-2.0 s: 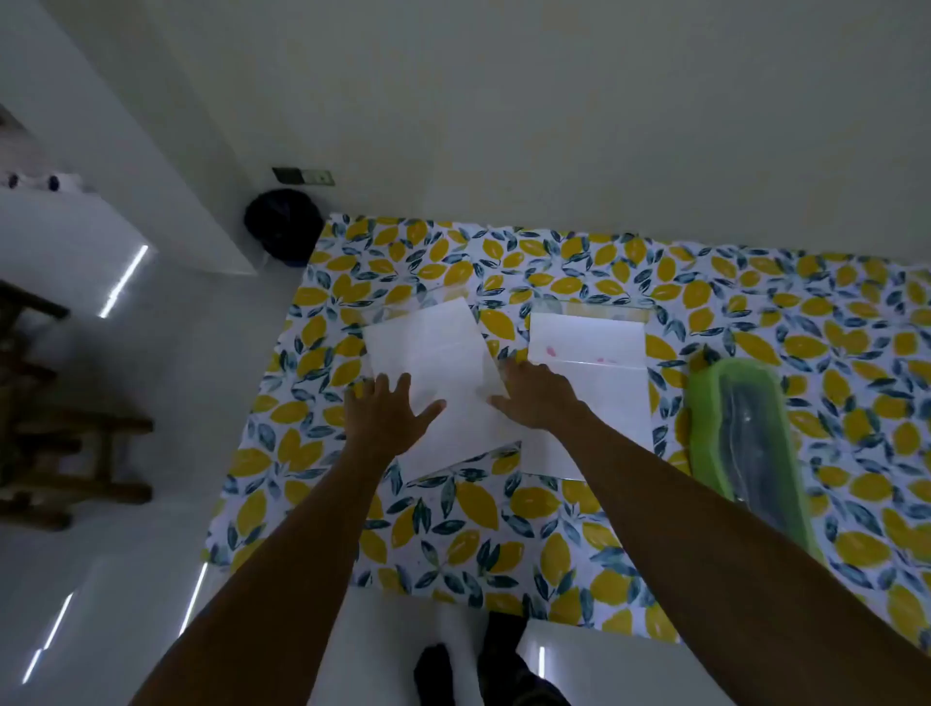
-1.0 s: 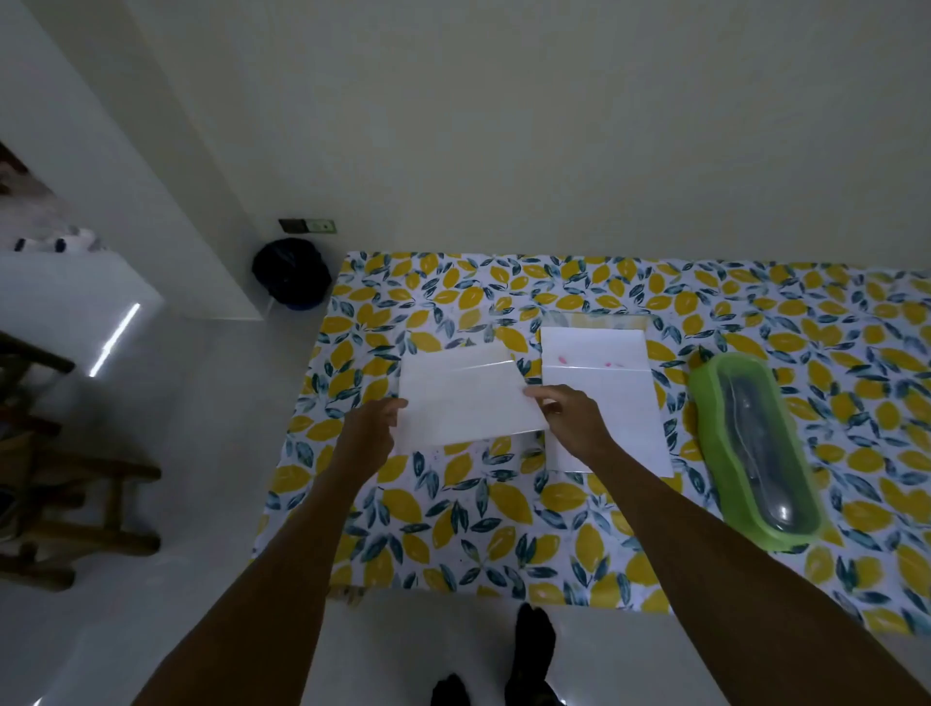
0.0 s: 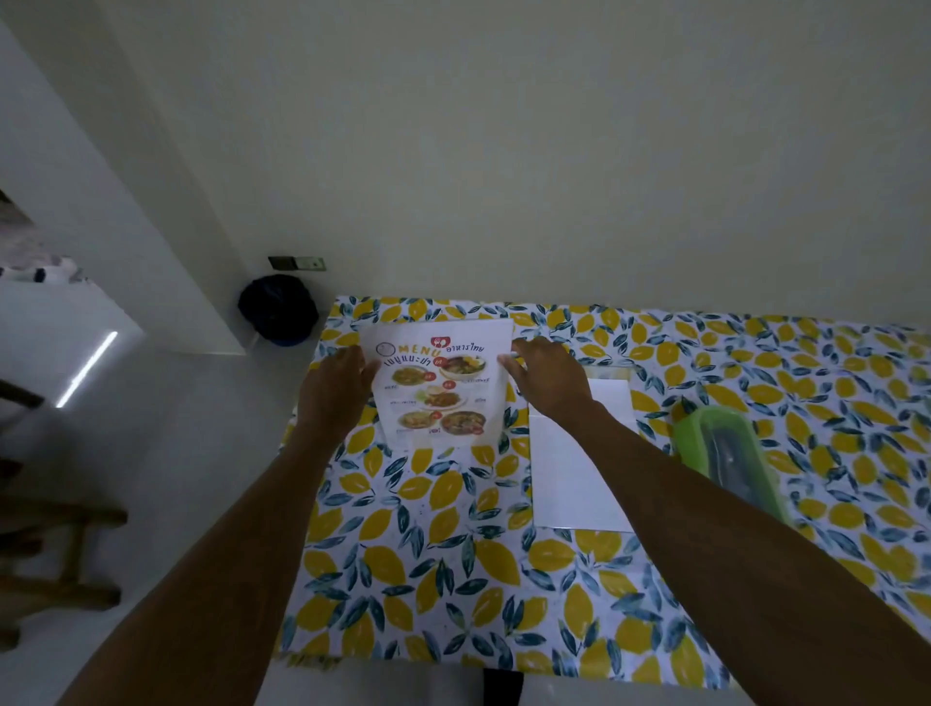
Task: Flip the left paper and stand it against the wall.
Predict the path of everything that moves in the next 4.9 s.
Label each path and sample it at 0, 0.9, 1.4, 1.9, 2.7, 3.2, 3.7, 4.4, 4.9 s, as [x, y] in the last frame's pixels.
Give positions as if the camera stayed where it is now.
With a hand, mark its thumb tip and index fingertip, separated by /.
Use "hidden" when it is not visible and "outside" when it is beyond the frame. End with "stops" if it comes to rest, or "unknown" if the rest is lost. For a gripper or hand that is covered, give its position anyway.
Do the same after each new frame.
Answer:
Chinese food menu in clear stand: [580, 450] [580, 450] [580, 450] [580, 450] [594, 445] [631, 469] [621, 404] [614, 389] [618, 391]
left hand: [373, 360]/[355, 372] [401, 400]/[361, 368] [503, 476]/[463, 428] [583, 479]/[542, 442] [540, 468]/[537, 447] [570, 478]/[565, 470] [574, 368]/[554, 379] [577, 369]/[544, 354] [559, 412]/[523, 369]
right hand: [504, 355]/[516, 352] [499, 392]/[526, 360] [576, 476]/[601, 441] [637, 491]/[652, 468] [682, 494]/[661, 464] [719, 492]/[712, 488] [715, 386]/[717, 404] [688, 369]/[706, 357] [675, 419]/[713, 400]

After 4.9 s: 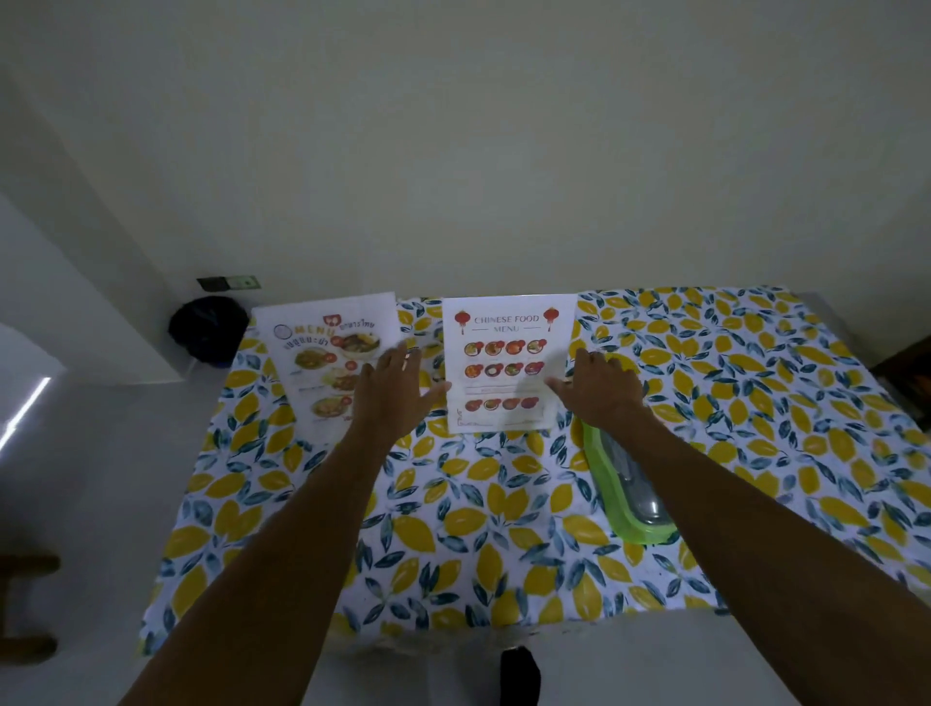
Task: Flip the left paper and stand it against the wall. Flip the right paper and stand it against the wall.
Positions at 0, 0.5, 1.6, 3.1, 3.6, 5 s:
Thai food menu in clear stand: [330, 364] [330, 364] [330, 344] [274, 256] stops
left hand: [445, 382]/[413, 349] [339, 422]/[305, 390] [277, 366]/[260, 361] [231, 268]/[222, 270] [239, 274]/[215, 266] [354, 377]/[318, 339]
right hand: [548, 377]/[584, 359] [429, 413]/[459, 385] [398, 352]/[405, 330] [322, 267]/[335, 261] [316, 273]/[344, 256] [402, 386]/[436, 340]

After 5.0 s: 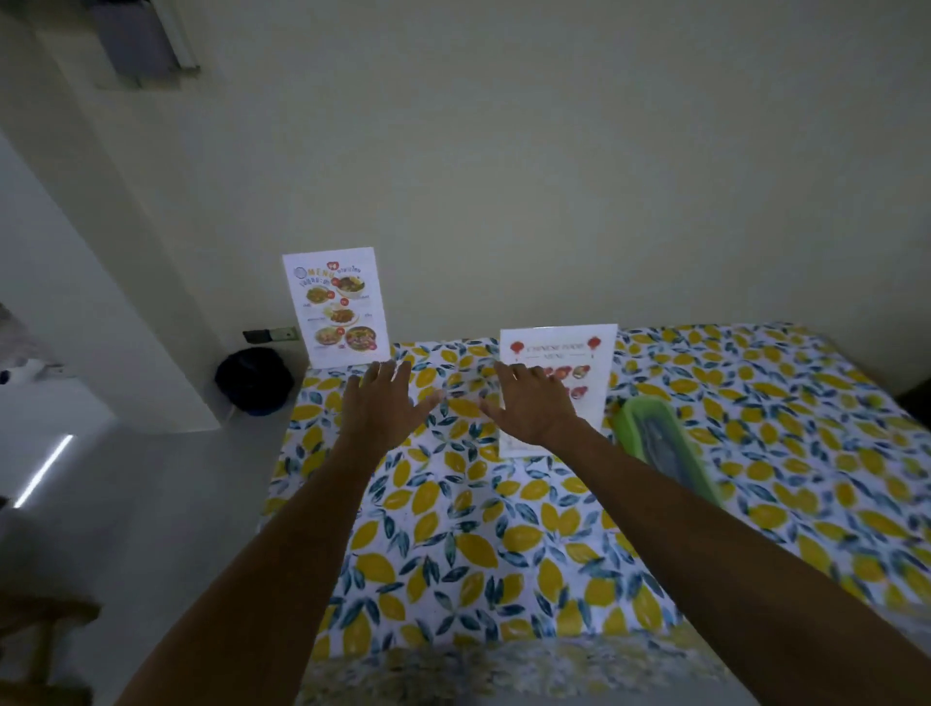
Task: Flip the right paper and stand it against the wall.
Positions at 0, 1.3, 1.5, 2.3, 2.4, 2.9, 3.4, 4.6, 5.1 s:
Chinese food menu in clear stand: [559, 389] [559, 389] [551, 386] [632, 285] [661, 278] [770, 278] [799, 275] [788, 272] [784, 272]
left hand: [438, 393]/[402, 364] [511, 410]/[485, 387] [507, 407]/[496, 397] [584, 302]/[580, 291] [611, 295]/[607, 284] [730, 294]/[717, 287] [767, 290]/[754, 286] [757, 287]/[747, 285] [756, 290]/[744, 289]
right hand: [479, 401]/[502, 363] [590, 399]/[614, 384] [593, 397]/[607, 386] [679, 301]/[693, 306] [708, 295]/[722, 298] [812, 292]/[824, 293] [831, 286]/[840, 288] [820, 283]/[823, 286] [816, 294]/[817, 293]

